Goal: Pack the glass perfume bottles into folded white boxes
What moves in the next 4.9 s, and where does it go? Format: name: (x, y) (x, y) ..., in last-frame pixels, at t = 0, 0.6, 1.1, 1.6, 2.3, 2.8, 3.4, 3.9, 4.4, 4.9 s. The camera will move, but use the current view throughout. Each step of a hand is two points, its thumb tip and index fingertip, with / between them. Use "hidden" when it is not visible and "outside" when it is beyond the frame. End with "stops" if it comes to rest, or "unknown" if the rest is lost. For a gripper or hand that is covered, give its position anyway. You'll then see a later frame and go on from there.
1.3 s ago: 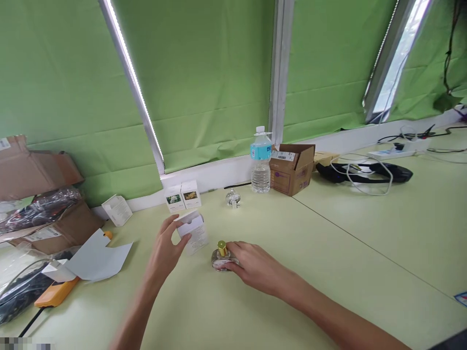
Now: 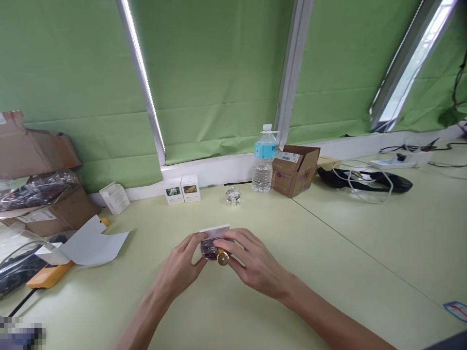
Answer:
pink glass perfume bottle with gold cap: (213, 252) (215, 248) (217, 250) (216, 245) (213, 243) (213, 234) (213, 236) hidden hidden hidden
white perfume box with red picture: (212, 236) (212, 238) (214, 239) (213, 240) (213, 239) (213, 243) stops
left hand: (203, 254)/(208, 237) (201, 253)/(210, 240) (206, 253)/(214, 242) (211, 254)/(214, 239) (208, 252)/(212, 237) (205, 246)/(200, 230) (204, 241)/(205, 240) (203, 238)/(205, 235) (205, 242)/(210, 234) (204, 242)/(212, 238)
right hand: (226, 255)/(215, 245) (224, 255)/(217, 242) (223, 255)/(217, 246) (227, 251)/(221, 248) (220, 257)/(215, 243) (226, 248)/(221, 230) (231, 241)/(224, 226) (227, 244)/(220, 229) (229, 242)/(220, 232) (230, 240)/(220, 235)

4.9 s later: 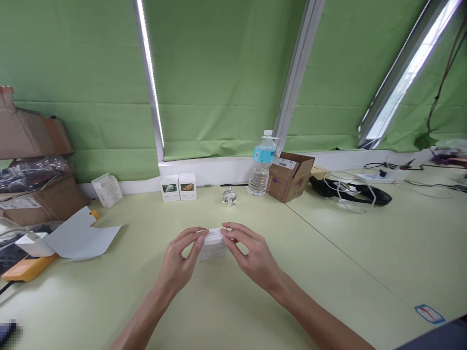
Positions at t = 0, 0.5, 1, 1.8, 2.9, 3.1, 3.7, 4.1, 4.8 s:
white perfume box with red picture: (213, 244) (209, 243) (211, 251) (200, 240) (168, 191) stops
left hand: (203, 240)/(210, 236) (207, 239)/(207, 240) (209, 246)/(205, 228) (189, 232)/(197, 238) (158, 220)/(167, 224) (159, 220)/(168, 224) (151, 220)/(163, 226) (151, 218)/(162, 229) (173, 222)/(172, 236)
right hand: (228, 239)/(219, 234) (218, 254)/(218, 221) (210, 270)/(216, 223) (205, 253)/(206, 224) (172, 206)/(174, 184) (171, 203)/(174, 183) (170, 216)/(175, 197) (178, 229)/(175, 231) (178, 233)/(173, 237)

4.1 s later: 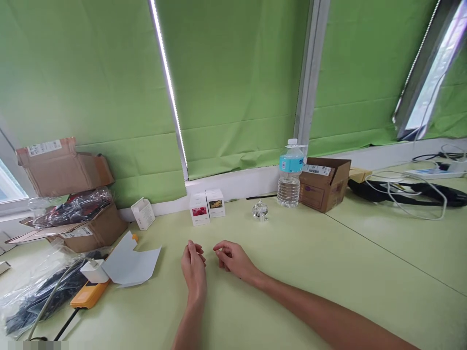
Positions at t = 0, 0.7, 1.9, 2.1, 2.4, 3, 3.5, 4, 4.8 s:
white perfume box with printed text: (143, 213) (143, 213) (149, 210) (163, 213) (203, 242) (209, 245) (217, 249) (225, 251) (222, 241)
white cardboard insert: (131, 262) (131, 262) (131, 262) (131, 262) (131, 262) (131, 262) (131, 262) (131, 262) (148, 262)
left hand: (192, 241)/(202, 252) (213, 244)/(213, 259) (159, 212)/(155, 211) (168, 216)/(165, 211) (204, 246)/(184, 229) (209, 262)/(210, 245) (210, 268)/(213, 246) (178, 252)/(178, 242) (142, 259)/(137, 258)
right hand: (217, 251)/(213, 253) (218, 255)/(213, 260) (218, 253)/(212, 257) (218, 254)/(213, 258) (223, 252)/(215, 243) (218, 259)/(213, 248) (227, 265)/(222, 253) (235, 258)/(233, 242) (242, 249)/(236, 238)

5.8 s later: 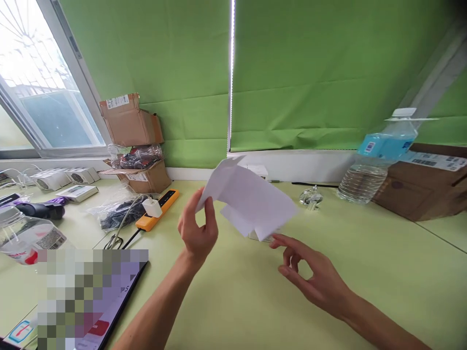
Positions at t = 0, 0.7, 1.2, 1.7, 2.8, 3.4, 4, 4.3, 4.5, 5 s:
white perfume box with printed text: (257, 236) (257, 236) (257, 236) (257, 236) (288, 260) (278, 260) (284, 272) (285, 275) (290, 283) (297, 286)
white cardboard insert: (248, 199) (312, 261) (291, 244) (284, 246) (326, 224) (318, 227) (311, 228) (311, 229) (313, 232) (314, 233)
left hand: (210, 203)/(202, 191) (295, 290)/(284, 258) (279, 260)/(277, 253) (265, 245)/(265, 258) (281, 246)/(282, 236) (272, 239)/(274, 234) (285, 254)/(279, 244) (288, 265)/(281, 247) (292, 272)/(286, 252) (297, 276)/(290, 252)
right hand: (281, 266)/(274, 245) (298, 282)/(279, 243) (285, 259)/(279, 234) (293, 243)/(286, 240) (354, 212)/(337, 205) (337, 213)/(328, 210) (330, 214)/(319, 215) (334, 212)/(326, 222) (339, 209)/(344, 234) (336, 210)/(352, 237)

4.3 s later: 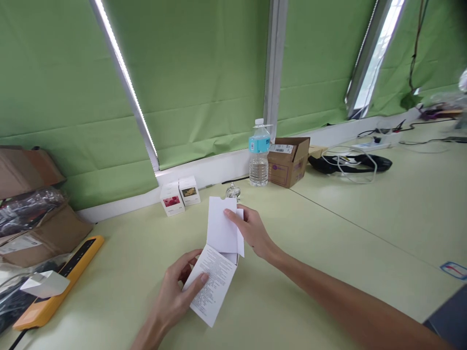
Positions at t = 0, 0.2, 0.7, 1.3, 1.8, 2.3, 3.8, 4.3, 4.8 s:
white perfume box with printed text: (210, 284) (214, 290) (219, 289) (224, 289) (216, 272) (204, 267) (199, 253) (193, 245) (194, 244)
white cardboard insert: (225, 227) (226, 229) (226, 230) (226, 228) (219, 223) (214, 221) (199, 244) (190, 238) (192, 236)
left hand: (207, 274)/(206, 255) (211, 279)/(210, 258) (215, 281)/(212, 257) (220, 283)/(212, 256) (212, 274)/(200, 248) (203, 265)/(198, 246) (200, 262)/(194, 249) (196, 259)/(191, 246) (195, 260)/(193, 249)
right hand: (227, 210)/(229, 218) (229, 206)/(240, 223) (227, 208)/(244, 224) (227, 207)/(244, 224) (224, 209)/(228, 224) (221, 215)/(226, 226) (210, 261)/(206, 255) (223, 225)/(220, 210) (225, 203)/(241, 189)

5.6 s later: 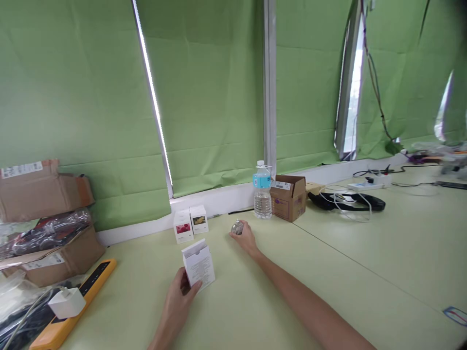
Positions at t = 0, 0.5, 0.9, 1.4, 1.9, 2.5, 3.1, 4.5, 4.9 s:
clear glass perfume bottle: (238, 228) (233, 269) (230, 288) (229, 285) (229, 283) (225, 283) (221, 281) (218, 283) (217, 285)
left hand: (202, 280)/(197, 270) (202, 281)/(195, 273) (192, 282)/(182, 265) (224, 304)/(219, 287) (225, 302)/(223, 289) (221, 299)/(220, 289) (217, 295)/(216, 287) stops
right hand: (233, 229)/(238, 222) (227, 286)/(231, 255) (221, 315)/(230, 261) unknown

